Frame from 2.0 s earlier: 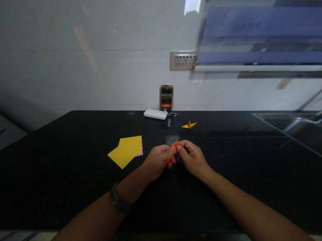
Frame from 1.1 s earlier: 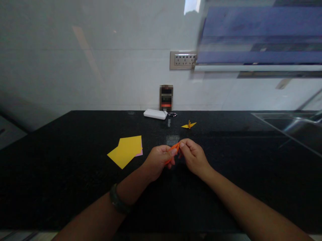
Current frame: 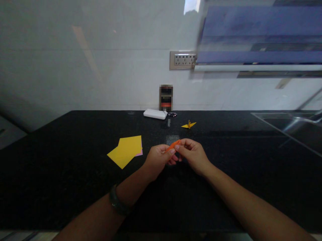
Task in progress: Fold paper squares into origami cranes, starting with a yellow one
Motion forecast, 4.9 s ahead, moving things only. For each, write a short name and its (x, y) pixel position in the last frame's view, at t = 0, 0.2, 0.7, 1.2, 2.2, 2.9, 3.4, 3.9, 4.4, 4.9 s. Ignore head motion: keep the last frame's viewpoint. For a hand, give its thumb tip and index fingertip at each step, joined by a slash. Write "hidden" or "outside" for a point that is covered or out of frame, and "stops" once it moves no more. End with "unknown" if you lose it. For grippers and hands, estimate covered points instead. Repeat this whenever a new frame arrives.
orange folded origami paper: (174, 146) (174, 147) (175, 151) (174, 147) (172, 152) (171, 153) (170, 143) (169, 142) (174, 148) (174, 146)
left hand: (178, 150)/(177, 154) (177, 150)/(176, 157) (178, 150)/(177, 158) (178, 151)/(176, 157) (173, 146)/(171, 148) (168, 141)/(169, 154) (174, 146)/(169, 153) (172, 146)/(171, 150) (176, 152)/(175, 154) (177, 152)/(175, 153)
right hand: (175, 146)/(176, 148) (175, 147)/(178, 150) (179, 143)/(182, 152) (176, 146)/(178, 151) (171, 154)/(173, 160) (167, 159)/(172, 167) (170, 153)/(171, 161) (170, 154)/(171, 159) (175, 147)/(177, 146) (177, 148)/(177, 149)

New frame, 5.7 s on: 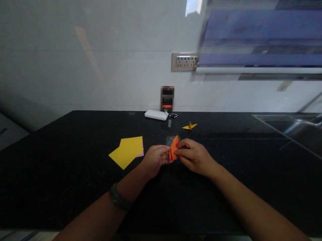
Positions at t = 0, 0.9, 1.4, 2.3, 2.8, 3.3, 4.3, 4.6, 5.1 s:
orange folded origami paper: (174, 149) (176, 146) (180, 148) (176, 150) (176, 150) (176, 155) (176, 151) stops
left hand: (172, 147)/(175, 150) (176, 148)/(180, 148) (175, 149)/(180, 149) (176, 147)/(178, 154) (177, 151)/(174, 150) stops
right hand: (180, 156)/(173, 155) (175, 151)/(176, 154) (175, 152)/(175, 154) (177, 150)/(178, 151) (177, 150)/(177, 150) (178, 153)/(179, 150) (177, 149)/(174, 149) (178, 149)/(173, 151) (176, 151)/(172, 151)

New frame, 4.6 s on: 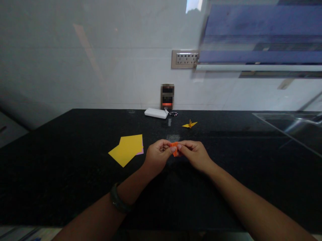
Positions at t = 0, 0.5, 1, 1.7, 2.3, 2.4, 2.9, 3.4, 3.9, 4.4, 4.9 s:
left hand: (176, 148)/(173, 148) (176, 148)/(174, 148) (175, 147)/(174, 149) (174, 144)/(174, 151) (175, 146)/(174, 156) (174, 145)/(173, 152) (175, 145)/(173, 149) (174, 145)/(174, 148) (173, 146)/(172, 145) (174, 147)/(175, 146) (174, 149)/(175, 148)
right hand: (177, 146)/(173, 148) (176, 148)/(171, 149) (177, 149)/(171, 151) (175, 149)/(178, 155) (177, 147)/(179, 153) (177, 146)/(178, 152) (177, 147)/(178, 151) (176, 148)/(176, 152) (176, 148)/(176, 149) (178, 148)/(175, 150) (177, 148)/(174, 141)

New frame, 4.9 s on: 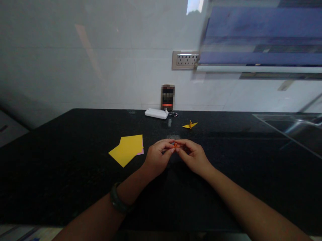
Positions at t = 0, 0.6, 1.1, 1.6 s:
orange folded origami paper: (176, 145) (175, 148) (177, 153) (174, 149)
right hand: (177, 149)/(174, 142) (178, 148)/(175, 146) (177, 148)/(177, 152) (174, 150)/(174, 153)

